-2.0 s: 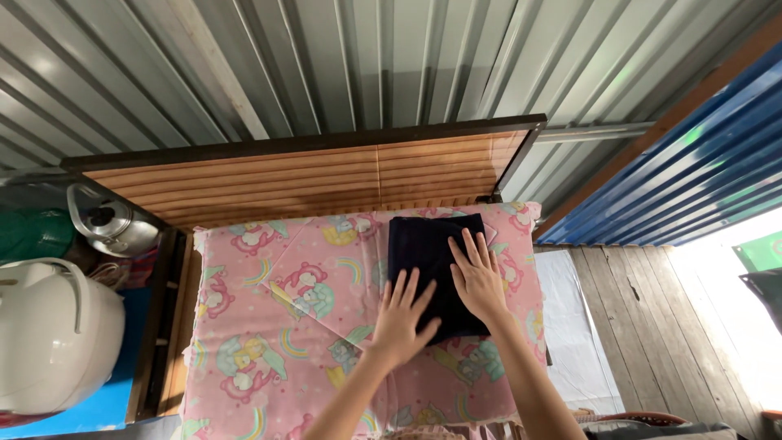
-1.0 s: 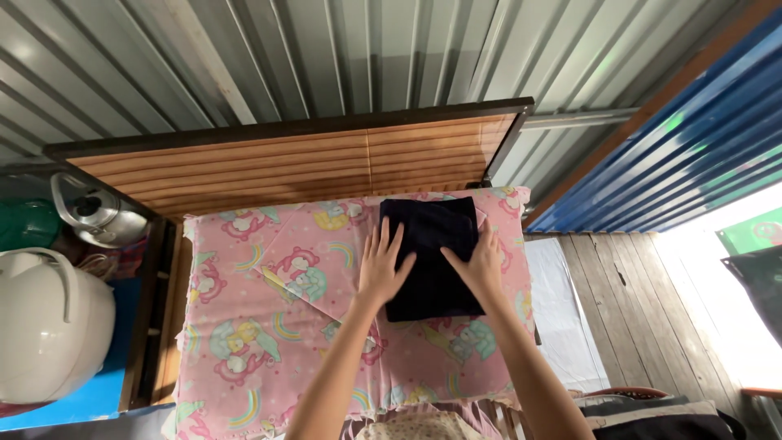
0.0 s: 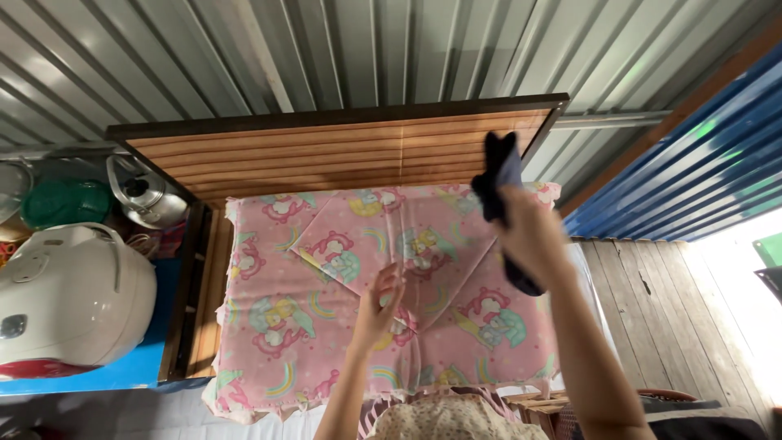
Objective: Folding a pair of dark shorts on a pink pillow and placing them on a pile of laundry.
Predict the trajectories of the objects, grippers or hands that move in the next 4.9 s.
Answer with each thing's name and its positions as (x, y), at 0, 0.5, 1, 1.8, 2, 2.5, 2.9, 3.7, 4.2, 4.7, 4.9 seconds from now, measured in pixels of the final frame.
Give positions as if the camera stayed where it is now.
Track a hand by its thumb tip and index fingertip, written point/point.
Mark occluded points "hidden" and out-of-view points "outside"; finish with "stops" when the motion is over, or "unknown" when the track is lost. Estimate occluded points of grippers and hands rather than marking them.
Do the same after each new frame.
dark navy shorts: (503, 202) (445, 252) (443, 252) (449, 253) (446, 253) (443, 252) stops
left hand: (402, 288)/(396, 266) (374, 259)/(384, 247) (415, 231)/(400, 203) (402, 305)/(395, 281) (401, 314)/(388, 276) (389, 322)/(387, 279) (401, 306)/(386, 290) (388, 302)/(382, 293) (396, 317)/(398, 304) (409, 282)/(403, 267) (436, 236)/(435, 208)
right hand: (494, 222)/(501, 192) (403, 282)/(398, 250) (447, 267)/(459, 233) (440, 295)/(439, 270) (457, 276)/(452, 278) (433, 298)/(430, 270) (424, 319)/(409, 284) (487, 313)/(481, 290) (487, 312)/(485, 299) (484, 285)/(483, 273) (467, 236)/(454, 213)

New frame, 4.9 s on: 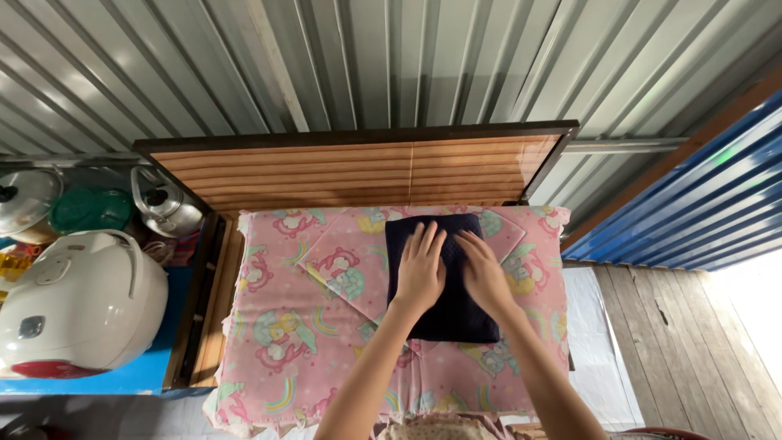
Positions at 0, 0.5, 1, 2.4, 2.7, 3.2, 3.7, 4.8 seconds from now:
left hand: (440, 259)/(440, 232) (436, 257)/(432, 228) (435, 256)/(432, 227) (424, 245)/(420, 221) (431, 254)/(431, 228) (432, 258)/(432, 231) (435, 297)/(437, 264) (422, 305)/(421, 272)
right hand: (471, 261)/(459, 238) (443, 244)/(457, 213) (451, 261)/(467, 230) (476, 221)/(492, 200) (438, 254)/(439, 226) (462, 256)/(474, 226) (442, 302)/(444, 269) (434, 306)/(444, 270)

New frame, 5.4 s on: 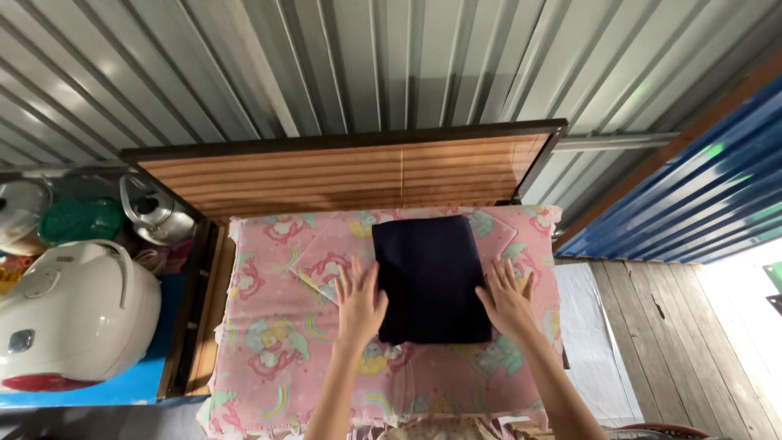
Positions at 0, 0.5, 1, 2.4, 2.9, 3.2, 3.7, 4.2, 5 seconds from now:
dark navy shorts: (431, 280) (432, 286) (432, 281) (456, 279) (450, 283) (447, 277) (444, 277) (452, 278) (541, 325)
left hand: (386, 290)/(377, 259) (421, 253)/(415, 228) (412, 249)/(376, 234) (437, 282)/(420, 252) (404, 294)/(395, 265) (414, 312)/(403, 270) (411, 334)/(405, 278) (415, 316)/(402, 272) (503, 337)/(499, 301)
right hand: (479, 290)/(492, 260) (431, 248)/(435, 221) (451, 231)/(468, 205) (465, 305)/(484, 270) (474, 308)/(503, 269) (483, 265)/(502, 246) (456, 281)/(481, 283) (470, 288)/(512, 274) (573, 359)/(590, 327)

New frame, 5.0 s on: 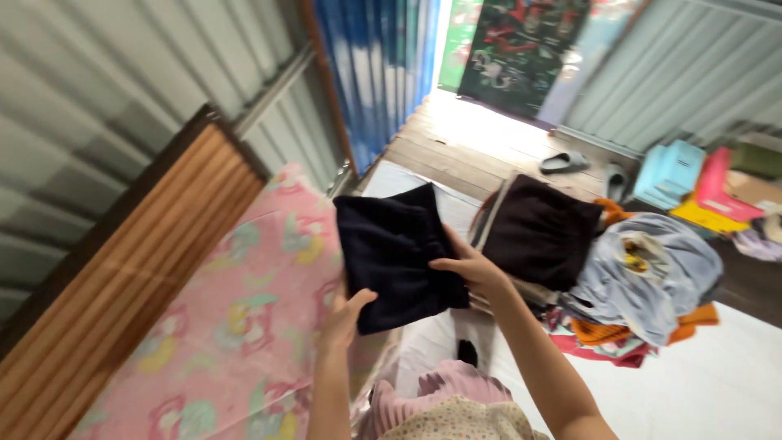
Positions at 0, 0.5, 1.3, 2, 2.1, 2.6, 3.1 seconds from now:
dark navy shorts: (396, 258) (543, 226) (548, 217) (553, 211) (554, 209) (559, 214) (544, 214)
light blue-grey garment: (648, 275) (648, 275) (648, 275) (648, 275) (648, 275) (648, 275) (664, 266)
left hand: (371, 294)/(353, 262) (501, 239)/(497, 208) (499, 230)/(496, 206) (567, 240)/(546, 205) (570, 239)/(548, 203) (569, 239)/(548, 209) (611, 262)/(614, 236)
right hand: (433, 268)/(435, 228) (566, 250)/(584, 216) (562, 237)/(586, 210) (563, 210)/(569, 188) (566, 208)/(570, 187) (586, 211)/(604, 184) (656, 260)/(661, 253)

